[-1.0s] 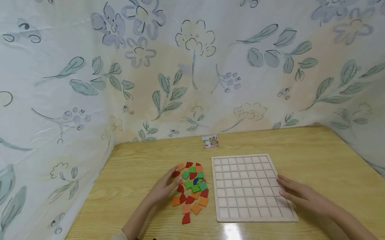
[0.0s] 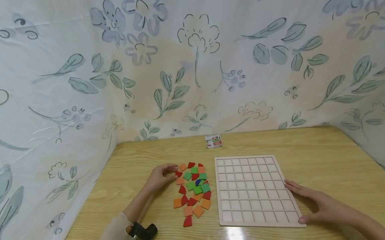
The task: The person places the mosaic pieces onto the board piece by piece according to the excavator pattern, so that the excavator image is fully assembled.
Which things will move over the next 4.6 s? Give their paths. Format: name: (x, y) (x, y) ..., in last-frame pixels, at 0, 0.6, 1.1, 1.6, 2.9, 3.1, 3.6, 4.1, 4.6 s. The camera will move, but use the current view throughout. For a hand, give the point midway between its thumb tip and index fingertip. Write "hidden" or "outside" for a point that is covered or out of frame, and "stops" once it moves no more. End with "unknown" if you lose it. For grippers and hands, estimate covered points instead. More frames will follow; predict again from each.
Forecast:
red quarter-circle mosaic piece: (179, 174) (176, 175) (174, 173) (172, 173) (192, 170) (203, 169) (219, 171) stops
left hand: (179, 172) (178, 172) (176, 172) (176, 172) (196, 169) (207, 169) (223, 172) stops
right hand: (295, 202) (295, 202) (295, 202) (295, 203) (295, 202) (295, 201) (295, 200) (293, 198) (289, 196)

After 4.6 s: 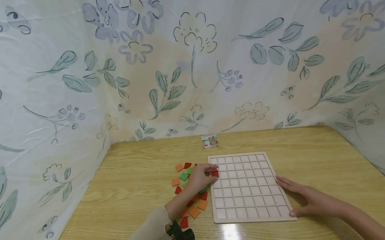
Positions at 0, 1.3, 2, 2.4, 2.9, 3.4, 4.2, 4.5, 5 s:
green square mosaic piece: (184, 177) (184, 177) (184, 176) (184, 174) (189, 173) (208, 177) (216, 182) stops
left hand: (220, 173) (185, 172) (187, 176) (185, 175) (190, 173) (211, 177) (219, 182) (220, 183) (215, 178)

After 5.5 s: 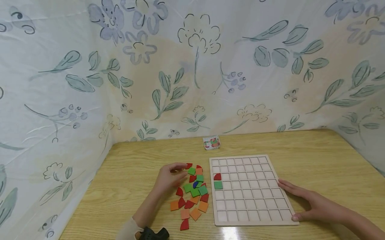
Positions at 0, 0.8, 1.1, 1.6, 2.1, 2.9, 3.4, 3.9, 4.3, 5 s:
orange square mosaic piece: (180, 167) (180, 167) (180, 168) (181, 168) (182, 170) (201, 182) (217, 194) stops
left hand: (189, 171) (182, 169) (182, 169) (183, 169) (185, 169) (203, 182) (221, 196) (223, 195) (223, 196) (215, 191)

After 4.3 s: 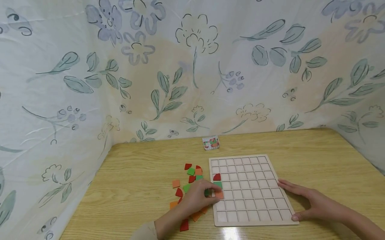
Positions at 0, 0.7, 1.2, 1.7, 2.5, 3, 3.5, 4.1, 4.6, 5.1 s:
red quarter-circle mosaic piece: (179, 193) (179, 193) (179, 193) (178, 193) (173, 192) (174, 192) (175, 193) (205, 202) (219, 204) (221, 205)
left hand: (223, 196) (215, 191) (186, 183) (182, 193) (179, 193) (178, 190) (180, 191) (210, 203) (224, 205) (225, 206)

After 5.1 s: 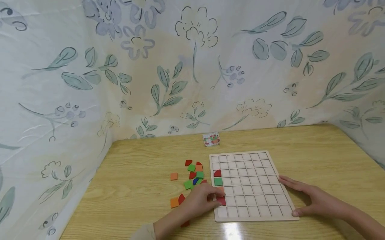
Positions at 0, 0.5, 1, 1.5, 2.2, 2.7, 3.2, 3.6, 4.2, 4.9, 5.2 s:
red quarter-circle mosaic piece: (181, 199) (181, 199) (181, 199) (181, 199) (181, 199) (182, 193) (180, 185) (181, 185) (180, 184) (214, 192) (229, 199)
left hand: (226, 201) (227, 200) (203, 191) (182, 183) (184, 194) (188, 193) (185, 184) (185, 184) (183, 183) (218, 193) (233, 201)

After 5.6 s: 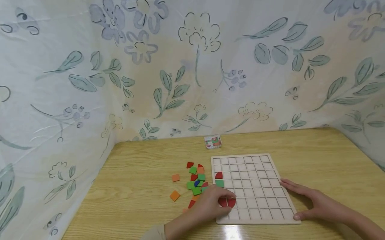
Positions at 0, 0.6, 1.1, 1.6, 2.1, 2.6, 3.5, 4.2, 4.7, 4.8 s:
red quarter-circle mosaic piece: (190, 165) (190, 165) (190, 165) (190, 165) (190, 165) (193, 163) (191, 162) (190, 161) (197, 160) (200, 161)
left hand: (236, 204) (236, 201) (237, 201) (199, 173) (189, 165) (194, 162) (195, 160) (193, 161) (200, 160) (204, 161)

